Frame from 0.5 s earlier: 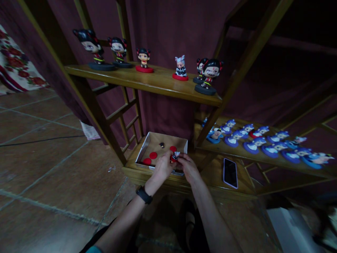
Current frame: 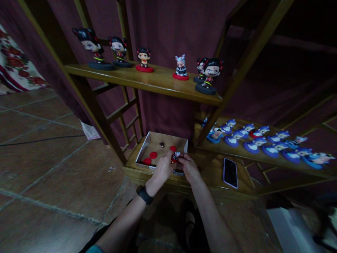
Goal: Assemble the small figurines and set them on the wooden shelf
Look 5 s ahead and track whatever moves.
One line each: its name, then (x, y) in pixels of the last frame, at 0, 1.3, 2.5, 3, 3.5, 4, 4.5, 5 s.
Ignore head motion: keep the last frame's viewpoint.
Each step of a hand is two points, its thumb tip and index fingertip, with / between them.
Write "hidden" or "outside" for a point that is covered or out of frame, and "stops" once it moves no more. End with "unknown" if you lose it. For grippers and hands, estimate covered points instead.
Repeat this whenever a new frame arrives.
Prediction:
left hand: (174, 163)/(175, 157) (178, 161)/(176, 153) (173, 156)/(172, 153) (171, 158)/(171, 153) (173, 157)/(173, 152) stops

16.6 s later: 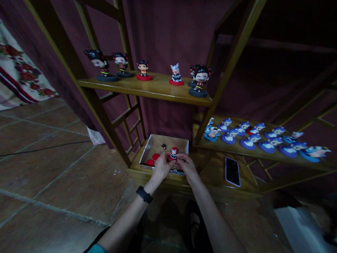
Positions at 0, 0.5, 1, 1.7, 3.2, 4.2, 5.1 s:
white-haired figurine on red base: (173, 155) (173, 154) (173, 154) (174, 156) (178, 156) (174, 156) (155, 141)
left hand: (174, 161)/(172, 155) (173, 160)/(173, 155) (174, 161)/(172, 155) (172, 162)/(173, 155) (172, 161)/(176, 157) (176, 163)/(174, 156) (161, 148)/(154, 141)

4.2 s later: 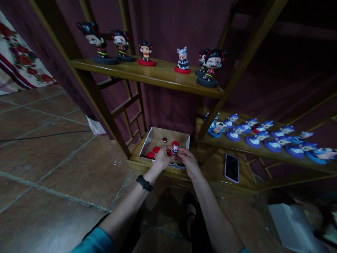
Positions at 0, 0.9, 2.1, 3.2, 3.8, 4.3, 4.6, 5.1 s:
white-haired figurine on red base: (174, 150) (156, 134) (165, 53) hidden (165, 57) stops
left hand: (177, 157)/(174, 150) (163, 141)/(155, 133) (172, 66)/(160, 52) (179, 54)/(183, 16) (193, 72)/(189, 67) (163, 98)/(168, 87) (159, 149)/(161, 149) (157, 152)/(158, 145)

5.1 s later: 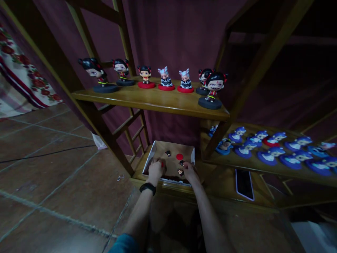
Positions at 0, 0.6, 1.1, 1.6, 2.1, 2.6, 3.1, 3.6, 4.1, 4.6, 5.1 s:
red round base: (162, 164) (166, 167) (167, 164) (170, 164) (170, 166) (172, 167) (172, 168) (173, 168) (177, 168) (177, 166) (176, 169)
small black-haired figurine: (182, 163) (179, 167) (177, 166) (178, 167) (176, 169) (178, 170) (172, 162) (178, 164) (180, 164) (178, 161) (177, 163)
left hand: (162, 167)/(162, 160) (166, 168)/(165, 163) (168, 165)/(165, 161) (172, 167)/(171, 162) (173, 167)/(173, 164) (175, 169)/(175, 166) (171, 166)/(169, 164) (179, 172)/(175, 165) (180, 174)/(177, 166) (178, 170)/(174, 162) (181, 173)/(176, 165)
right hand: (185, 167)/(182, 165) (179, 169)/(178, 166) (175, 167)/(174, 162) (176, 168)/(176, 163) (177, 170)/(174, 165) (178, 170)/(176, 166) (177, 169)/(178, 160) (178, 168)/(179, 164) (180, 169)/(179, 165) (183, 168)/(181, 162) (181, 169)/(178, 165)

